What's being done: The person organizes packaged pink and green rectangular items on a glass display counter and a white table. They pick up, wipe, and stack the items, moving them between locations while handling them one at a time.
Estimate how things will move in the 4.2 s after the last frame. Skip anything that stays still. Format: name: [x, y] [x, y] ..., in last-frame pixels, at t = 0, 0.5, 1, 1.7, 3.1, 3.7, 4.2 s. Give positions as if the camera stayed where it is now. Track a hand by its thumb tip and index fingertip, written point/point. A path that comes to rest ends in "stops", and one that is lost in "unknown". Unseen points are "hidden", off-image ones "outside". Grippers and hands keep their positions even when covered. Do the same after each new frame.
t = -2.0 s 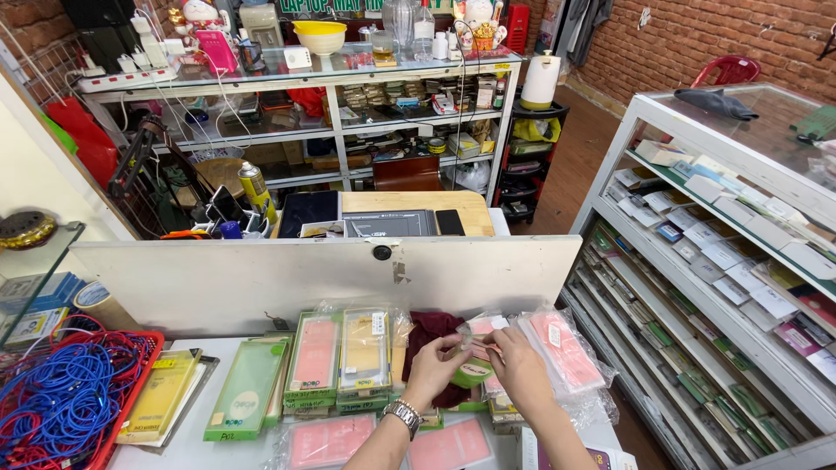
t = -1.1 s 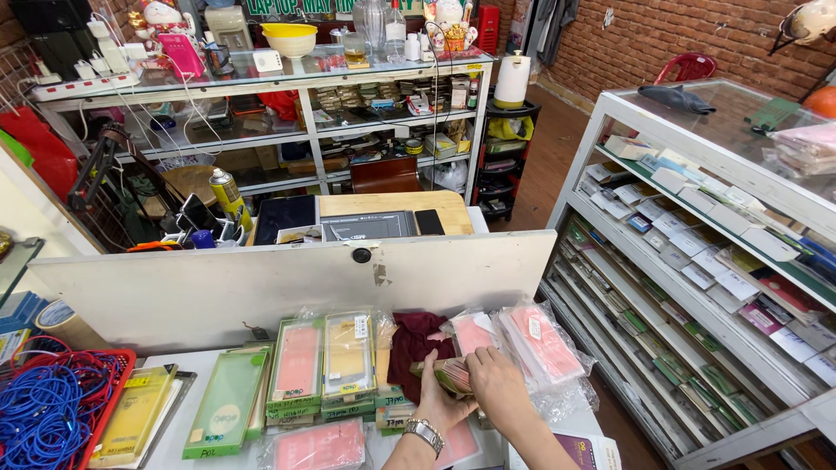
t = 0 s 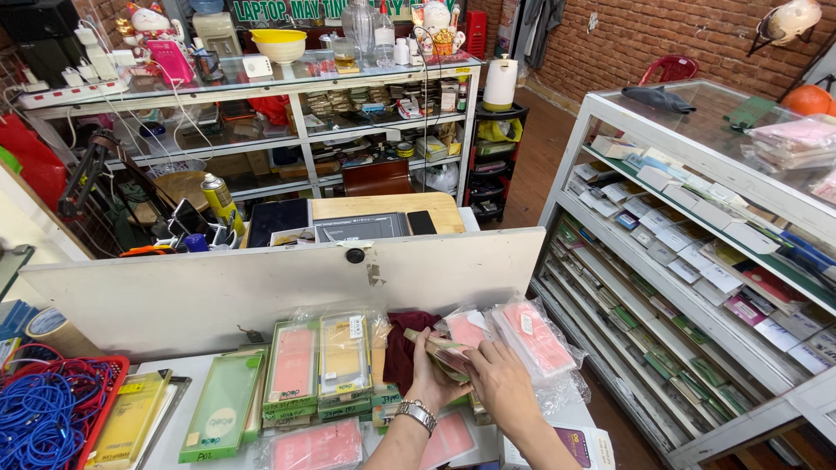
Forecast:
green box of pink phone cases: [444, 354] [420, 349] [385, 380] [413, 348] [482, 356] stops
pink phone case: hidden [531, 310] [417, 348] [416, 315] [418, 352] [401, 376] [337, 351]
clear plastic sleeve with label: [344, 341] [344, 341] [344, 341] [344, 341] [350, 332] [363, 333] [347, 344]
left hand: [426, 330]/[454, 338] [387, 330]/[427, 335] [369, 376]/[385, 379] [422, 357]/[409, 344] [387, 342]/[362, 322] [382, 351]/[376, 343] [367, 340]/[363, 340]
right hand: [470, 369]/[468, 354] [557, 331]/[555, 327] [428, 384]/[424, 361] [466, 371]/[467, 365] [426, 369]/[435, 367] [415, 381]/[411, 366] [390, 344]/[391, 339]

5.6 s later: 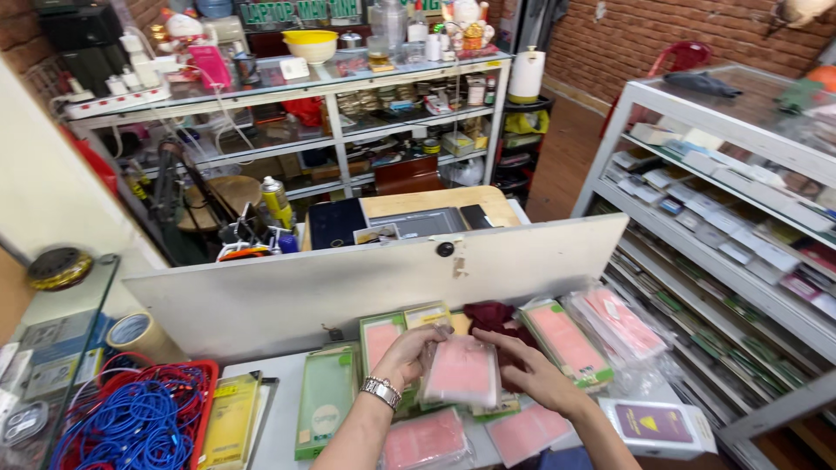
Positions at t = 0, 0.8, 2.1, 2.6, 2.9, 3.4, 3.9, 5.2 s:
pink phone case: [461, 371] [808, 446] outside outside outside outside outside hidden
clear plastic sleeve with label: [461, 371] [799, 447] outside outside outside outside outside hidden
left hand: [445, 333]/[454, 328] [748, 454]/[747, 460] outside outside outside outside outside [556, 382]/[546, 373]
right hand: [496, 371]/[478, 334] outside/[783, 466] outside outside outside outside outside [636, 380]/[619, 375]

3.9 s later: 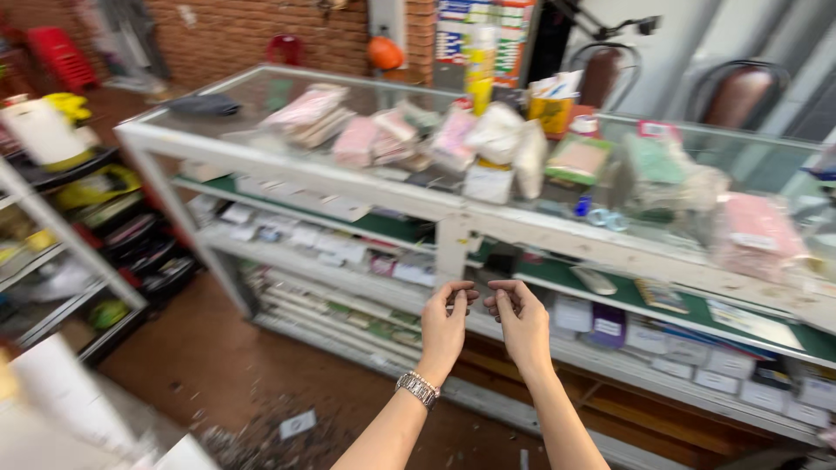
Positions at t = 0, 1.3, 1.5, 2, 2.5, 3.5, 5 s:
left hand: [463, 290]/[472, 285] outside outside outside outside outside outside
right hand: [499, 292]/[491, 286] outside outside outside [216, 458]/[225, 454] outside outside

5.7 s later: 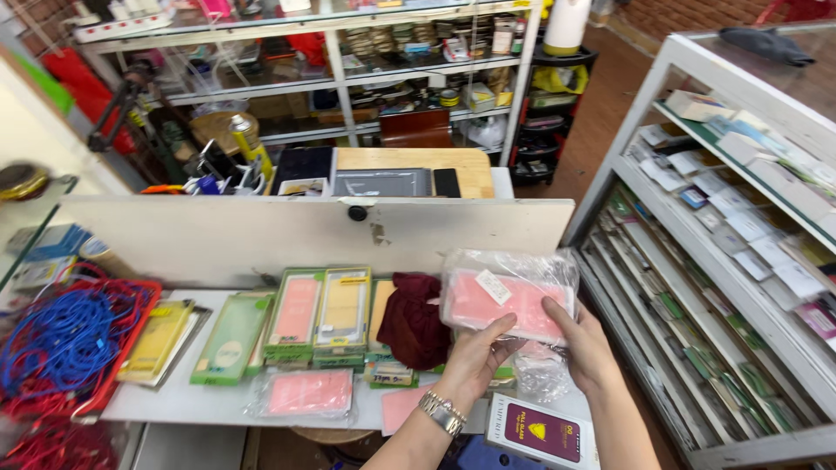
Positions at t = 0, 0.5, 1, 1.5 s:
labeled plastic bag of pink cases: [509, 300] [521, 312] [526, 309] [521, 326]
left hand: [508, 321]/[504, 308] [467, 354]/[468, 357] [444, 358]/[449, 360] [378, 369]/[389, 368]
right hand: [550, 302]/[545, 295] [536, 328]/[539, 326] [534, 320]/[564, 310] [410, 368]/[410, 355]

